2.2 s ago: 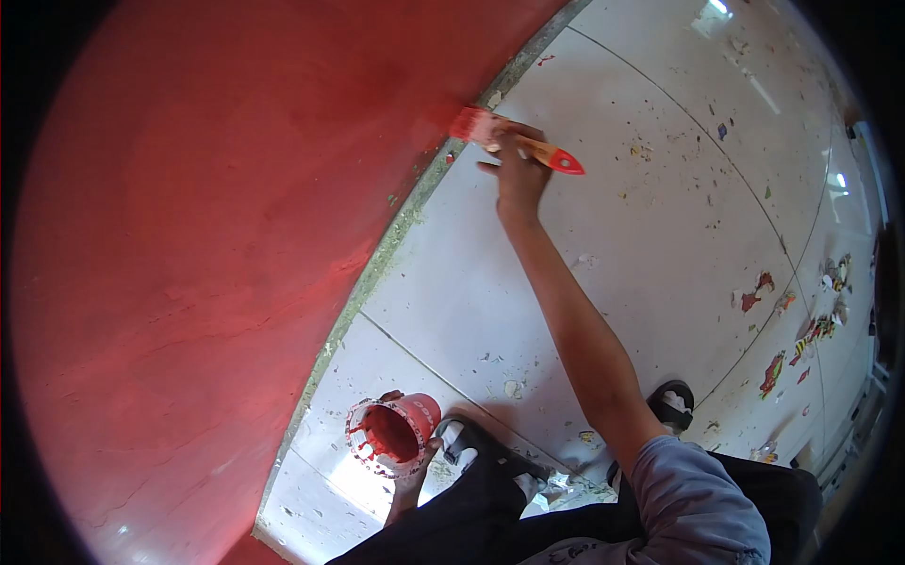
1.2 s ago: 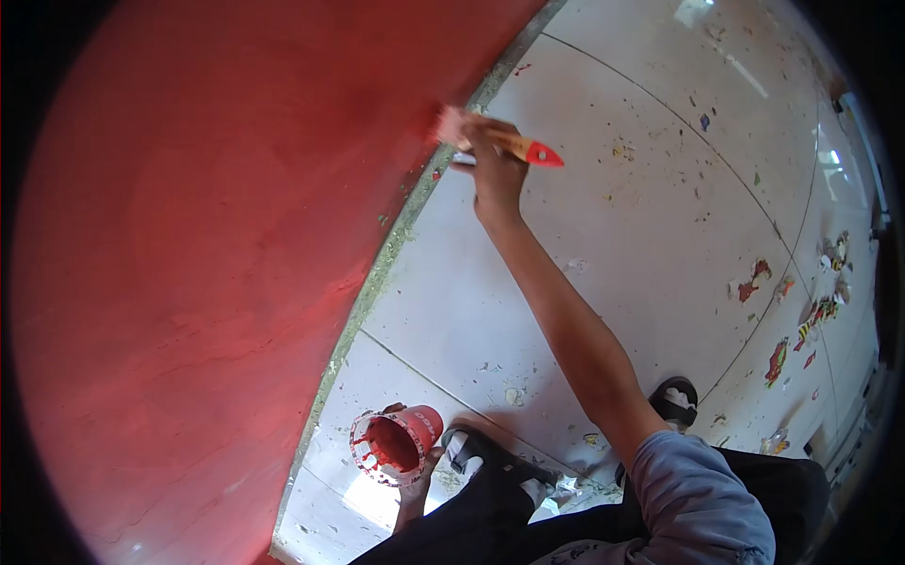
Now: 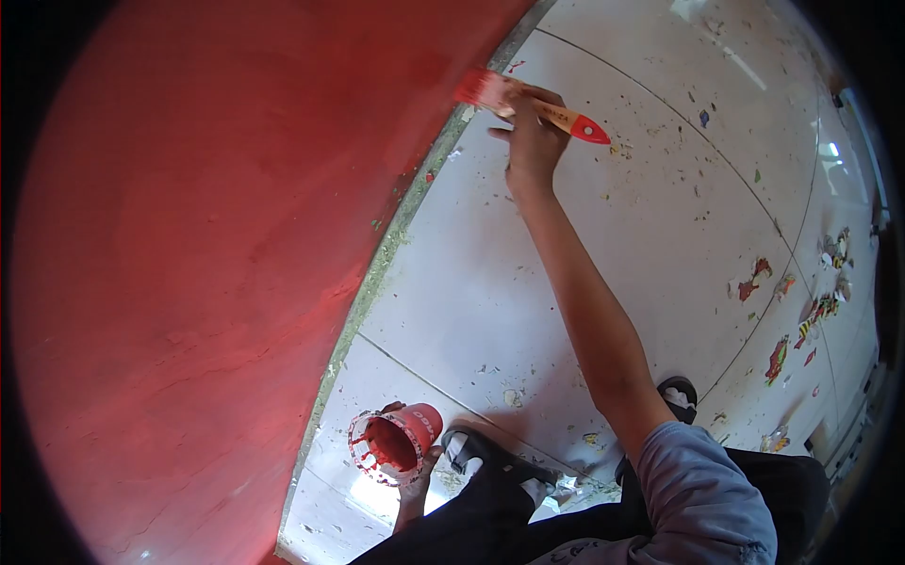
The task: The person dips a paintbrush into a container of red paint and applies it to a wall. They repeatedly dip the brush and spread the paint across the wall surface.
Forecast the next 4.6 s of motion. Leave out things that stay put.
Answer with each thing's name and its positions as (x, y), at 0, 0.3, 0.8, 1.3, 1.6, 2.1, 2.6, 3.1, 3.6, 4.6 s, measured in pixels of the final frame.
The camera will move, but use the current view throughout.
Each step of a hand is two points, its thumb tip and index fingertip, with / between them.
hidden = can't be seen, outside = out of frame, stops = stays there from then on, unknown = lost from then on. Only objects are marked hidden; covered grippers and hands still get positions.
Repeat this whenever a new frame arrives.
wooden paintbrush with red tip: (529, 106) (529, 99) (511, 101) (445, 55) (483, 130) (463, 65) (288, 27) (297, 123) (373, 171) (440, 195)
plastic cup of red paint: (394, 442) (398, 442) (397, 451) (391, 465) stops
left hand: (445, 452)/(383, 409) (447, 451)/(385, 409) (448, 462)/(386, 417) (445, 474)/(384, 432) (441, 479)/(378, 437) (443, 479)/(381, 438) (436, 481)/(375, 441) (433, 486)/(376, 446) unknown
right hand: (513, 93)/(520, 89) (512, 87)/(518, 82) (484, 92)/(493, 87) (407, 33)/(426, 22) (466, 121)/(479, 116) (443, 54)/(458, 46) (254, 21)/outside (252, 123)/(276, 90) (323, 160)/(345, 143) (430, 192)/(442, 183)

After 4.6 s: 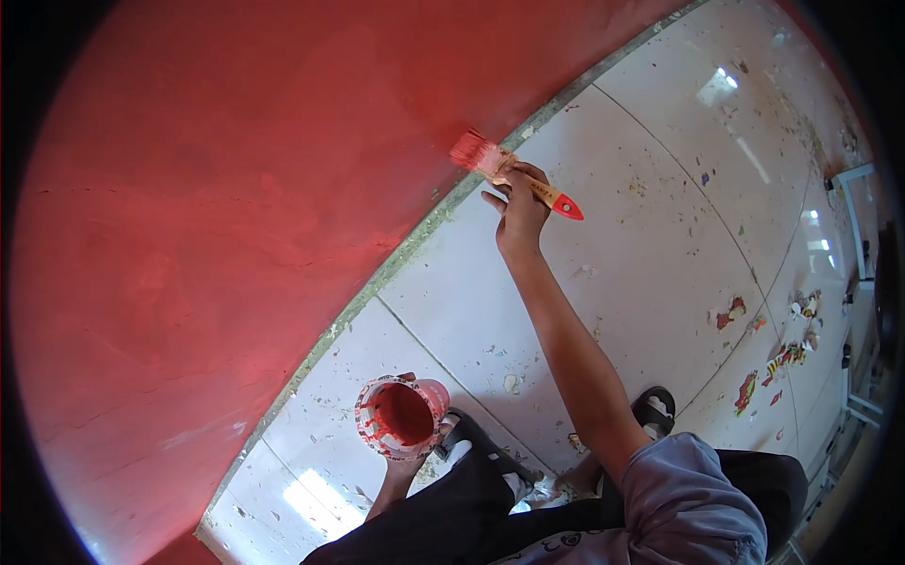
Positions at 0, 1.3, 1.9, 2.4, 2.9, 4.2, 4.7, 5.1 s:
wooden paintbrush with red tip: (515, 174) (516, 172) (536, 169) (541, 150) (531, 165) (488, 188) (479, 177) (492, 185)
left hand: (455, 436)/(401, 382) (452, 434)/(397, 375) (454, 424)/(398, 372) (442, 419)/(399, 368) (436, 421)/(404, 370) (453, 427)/(414, 373) (464, 429)/(416, 372) (466, 435)/(416, 374)
right hand: (509, 169)/(517, 166) (504, 160)/(511, 159) (526, 158)/(533, 156) (530, 142)/(536, 138) (517, 157)/(522, 155) (487, 183)/(494, 179) (474, 171)/(482, 166) (488, 178)/(497, 175)

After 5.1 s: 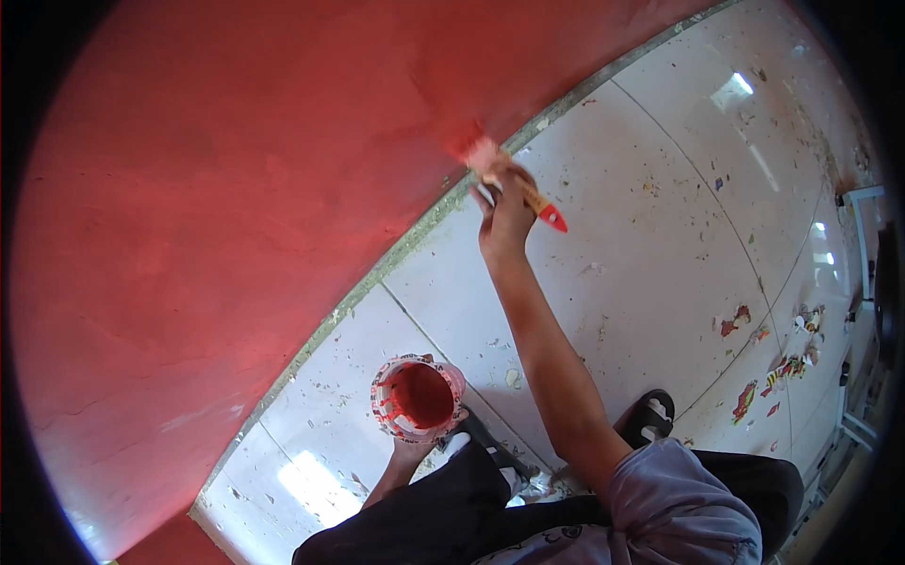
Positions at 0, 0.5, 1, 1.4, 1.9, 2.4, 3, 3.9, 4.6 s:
wooden paintbrush with red tip: (506, 175) (512, 174) (513, 192) (508, 188) (500, 211) (519, 204) (511, 196) (483, 197) (509, 176)
left hand: (467, 429)/(420, 365) (468, 424)/(419, 363) (459, 420)/(415, 362) (455, 418)/(421, 360) (463, 405)/(429, 352) (463, 414)/(428, 356) (467, 397)/(436, 350) (470, 398)/(434, 350) (470, 415)/(431, 353)
right hand: (502, 168)/(512, 165) (511, 178)/(520, 172) (502, 186)/(510, 180) (500, 181)/(508, 176) (492, 205)/(499, 201) (524, 202)/(530, 199) (509, 199)/(516, 194) (471, 188)/(470, 183) (496, 167)/(500, 162)

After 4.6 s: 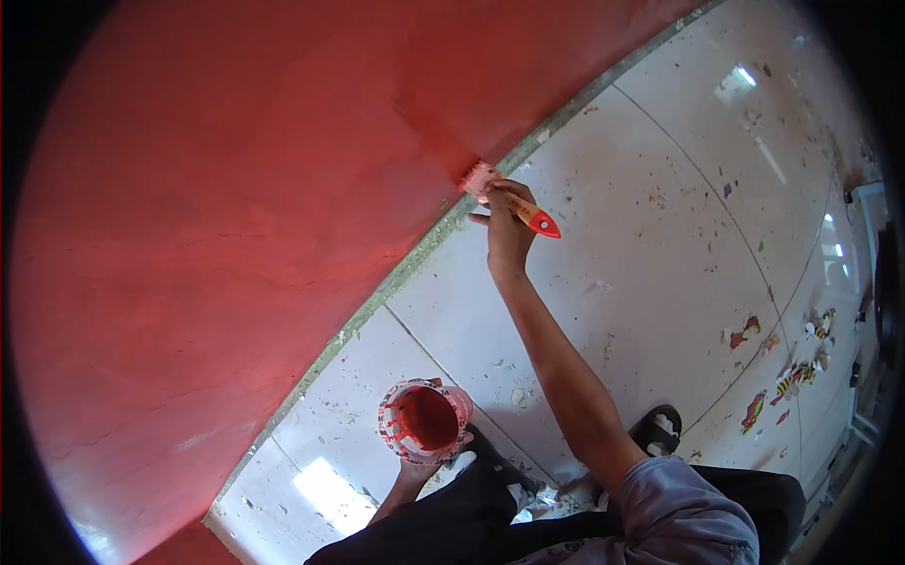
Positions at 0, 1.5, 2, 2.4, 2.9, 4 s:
wooden paintbrush with red tip: (508, 199) (486, 193) (475, 230) (475, 215) (453, 234) (526, 259)
plastic cup of red paint: (426, 420) (375, 416) (329, 378) (317, 382) (322, 408) (352, 474)
left hand: (470, 445)/(431, 384) (421, 448)/(377, 383) (387, 425)/(337, 328) (373, 433)/(330, 330) (366, 446)/(314, 342) (392, 501)/(356, 454)
right hand: (494, 191)/(498, 184) (493, 201)/(504, 191) (478, 233)/(493, 226) (483, 224)/(500, 214) (456, 226)/(466, 219) (519, 255)/(526, 239)

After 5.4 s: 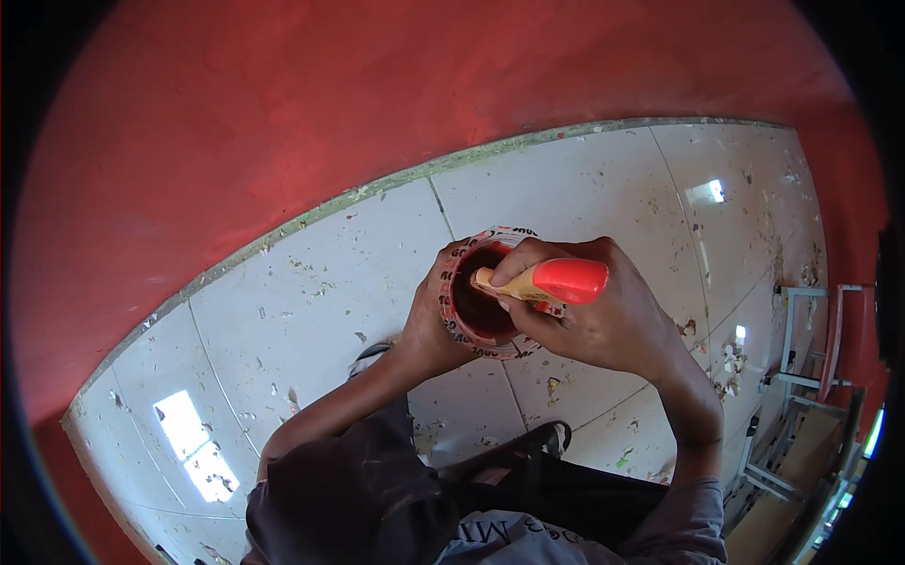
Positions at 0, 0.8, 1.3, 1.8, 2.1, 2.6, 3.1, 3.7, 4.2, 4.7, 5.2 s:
wooden paintbrush with red tip: (529, 282) (560, 211) (655, 151) (581, 211) (572, 177) (573, 151) (579, 168) (587, 155) (583, 157) (589, 162) (597, 164)
plastic cup of red paint: (493, 292) (490, 266) (462, 150) (404, 251) (401, 284) (421, 278) (417, 285) (423, 281) (410, 287) (419, 283) (411, 297)
left hand: (513, 335)/(489, 248) (527, 323)/(499, 235) (504, 245)/(488, 162) (436, 307)/(414, 238) (436, 329)/(409, 253) (450, 329)/(430, 254) (444, 333)/(426, 255) (449, 333)/(432, 255) (434, 334)/(419, 257) (447, 334)/(430, 255) (440, 348)/(422, 264)
right hand: (514, 300)/(515, 281) (586, 186)/(577, 173) (678, 166)/(680, 158) (589, 212)/(587, 205) (572, 172)/(575, 168) (569, 140)/(571, 138) (576, 157)/(578, 156) (582, 142)/(583, 140) (580, 148)/(583, 147) (586, 152)/(589, 151) (595, 153)/(597, 152)

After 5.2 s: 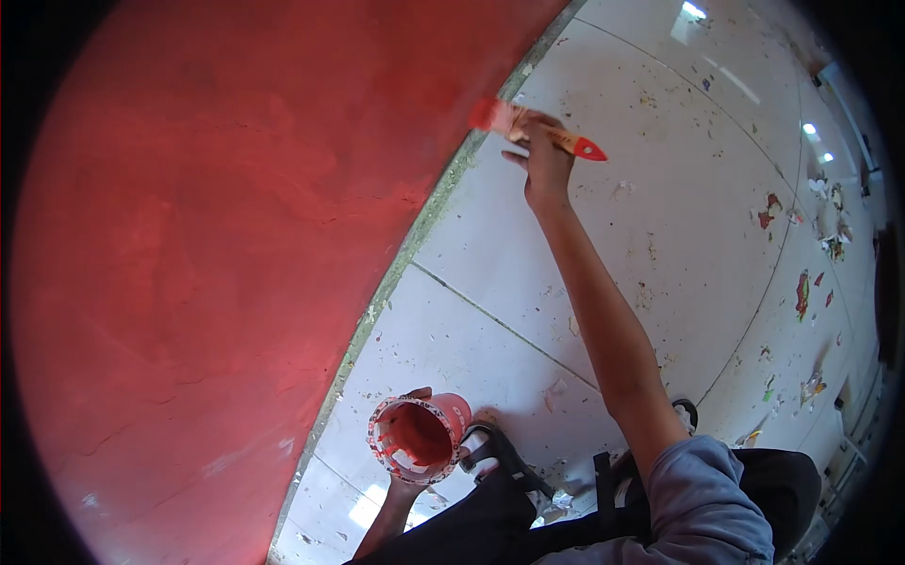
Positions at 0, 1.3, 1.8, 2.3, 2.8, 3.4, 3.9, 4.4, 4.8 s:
wooden paintbrush with red tip: (536, 130) (484, 170) (475, 170) (473, 172) (379, 128) (345, 159) (416, 170) (386, 181) (451, 222)
plastic cup of red paint: (420, 436) (421, 450) (418, 448) (420, 440) (426, 445) (409, 454) (405, 456) (409, 448) (416, 443)
left hand: (470, 462)/(416, 399) (466, 482)/(419, 412) (460, 481)/(419, 407) (464, 469)/(419, 406) (467, 476)/(421, 411) (451, 484)/(402, 423) (447, 483)/(399, 424) (448, 476)/(402, 418) (456, 472)/(412, 413)
right hand: (522, 122)/(526, 115) (465, 163)/(471, 156) (459, 167)/(464, 156) (467, 170)/(473, 160) (375, 136)/(387, 111) (342, 159)/(359, 133) (424, 185)/(435, 170) (390, 181)/(404, 166) (445, 217)/(454, 208)

